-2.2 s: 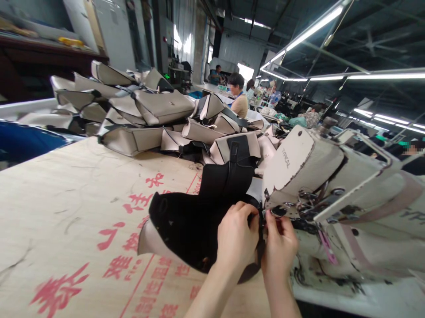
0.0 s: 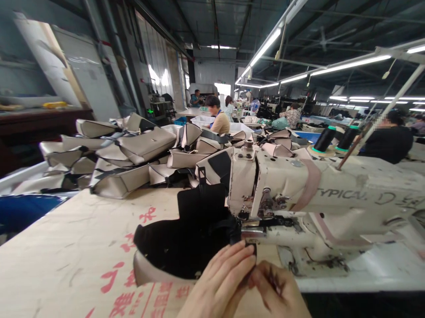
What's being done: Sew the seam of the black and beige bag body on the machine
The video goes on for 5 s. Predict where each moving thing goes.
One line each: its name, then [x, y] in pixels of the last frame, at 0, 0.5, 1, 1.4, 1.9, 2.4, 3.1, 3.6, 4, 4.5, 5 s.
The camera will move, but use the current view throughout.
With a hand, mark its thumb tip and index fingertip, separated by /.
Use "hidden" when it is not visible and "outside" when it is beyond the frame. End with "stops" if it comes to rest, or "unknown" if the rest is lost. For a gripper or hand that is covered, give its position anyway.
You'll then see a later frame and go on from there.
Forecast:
pink thread snips: [274, 284] [299, 263] [282, 287] [272, 260] [263, 236] [253, 235] [253, 233] [258, 233] [256, 235] [250, 231] [253, 242]
right hand: [260, 267]/[257, 283] [277, 256]/[280, 266] [265, 287]/[257, 288] [266, 267]/[262, 278] [253, 229]/[249, 233] [247, 231]/[245, 229] [243, 227]/[242, 227] [252, 227]/[250, 228] [251, 227]/[249, 231] [242, 223]/[246, 229] [244, 238]/[244, 244]

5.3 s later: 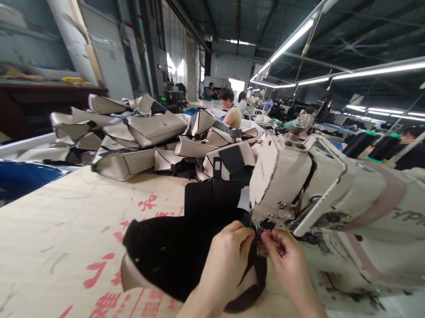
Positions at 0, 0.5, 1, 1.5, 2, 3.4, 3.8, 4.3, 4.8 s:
pink thread snips: [280, 248] [282, 251] [284, 253] [284, 252] [284, 253] [278, 258] [283, 243] stops
left hand: [251, 235]/[259, 243] [257, 240]/[262, 248] [257, 246]/[260, 255] [246, 229]/[251, 229] [248, 229]/[251, 239] [249, 242]/[256, 259] [245, 229]/[251, 244] stops
right hand: [264, 239]/[263, 241] [267, 242]/[261, 246] [266, 243]/[264, 250] [270, 244]/[268, 247] [269, 246]/[267, 245] [265, 246]/[263, 248] [271, 233]/[274, 242] [269, 233]/[276, 246] [269, 235]/[276, 246]

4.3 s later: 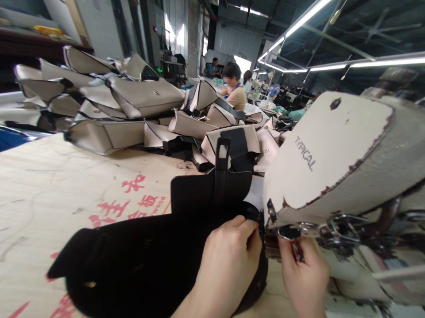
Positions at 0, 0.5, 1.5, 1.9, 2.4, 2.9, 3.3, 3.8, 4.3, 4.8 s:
pink thread snips: [298, 252] [296, 252] [294, 254] [294, 254] [293, 254] [292, 254] [291, 253] [292, 253] [286, 253] [290, 255]
right hand: [283, 237]/[287, 250] [281, 238]/[286, 250] [276, 239]/[279, 242] [275, 238]/[279, 242] [274, 238]/[279, 241] [275, 239]/[279, 240] [275, 240]/[278, 237] [278, 238]/[279, 241] [278, 237]/[276, 237] [275, 239]/[277, 240]

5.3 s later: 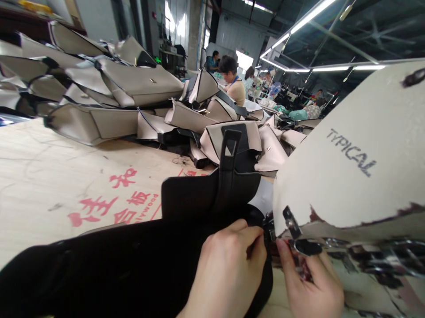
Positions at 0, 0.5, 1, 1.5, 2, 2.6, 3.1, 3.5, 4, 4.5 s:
pink thread snips: [303, 269] [303, 270] [299, 269] [287, 260] [283, 255] [325, 285] [328, 284] [312, 271] [318, 307] [306, 317]
left hand: [255, 238]/[262, 257] [255, 238]/[263, 256] [257, 238]/[260, 260] [255, 236]/[259, 256] [255, 235]/[264, 251] [257, 250]/[254, 241] [273, 246]/[269, 243] [264, 230]/[263, 238] [325, 312]/[288, 252] unknown
right hand: [282, 249]/[287, 242] [279, 249]/[286, 246] [278, 250]/[285, 247] [275, 246]/[280, 244] [275, 237]/[277, 249] [321, 259]/[314, 261] [310, 269]/[305, 272] [298, 256]/[286, 257] [302, 287]/[289, 291] [294, 304]/[273, 295]

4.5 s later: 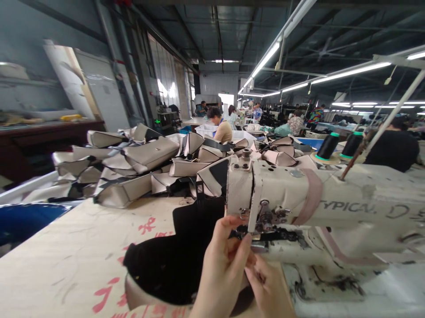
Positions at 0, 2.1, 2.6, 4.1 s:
black and beige bag body: [181, 261] [185, 258] [185, 257] [186, 253]
pink thread snips: [258, 275] [276, 275] [406, 282] [329, 316]
left hand: [248, 234]/[240, 224] [225, 271]/[238, 243] [223, 273]/[236, 244] [228, 265]/[234, 245]
right hand: [247, 266]/[242, 269] [264, 266]/[263, 270] [391, 278]/[395, 253] [313, 296]/[303, 286]

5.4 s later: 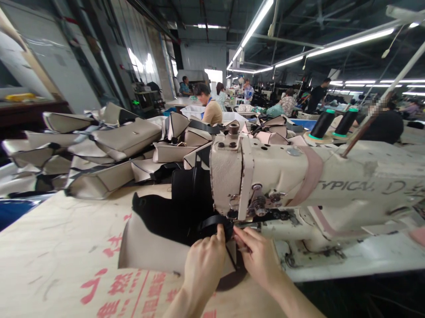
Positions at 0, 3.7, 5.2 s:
black and beige bag body: [181, 234] [105, 296] outside
pink thread snips: hidden [234, 254] [306, 247]
left hand: [213, 248]/[221, 228] [146, 306]/[166, 269] outside/[123, 291]
right hand: [243, 242]/[232, 230] [219, 241]/[227, 222] [169, 289]/[162, 272]

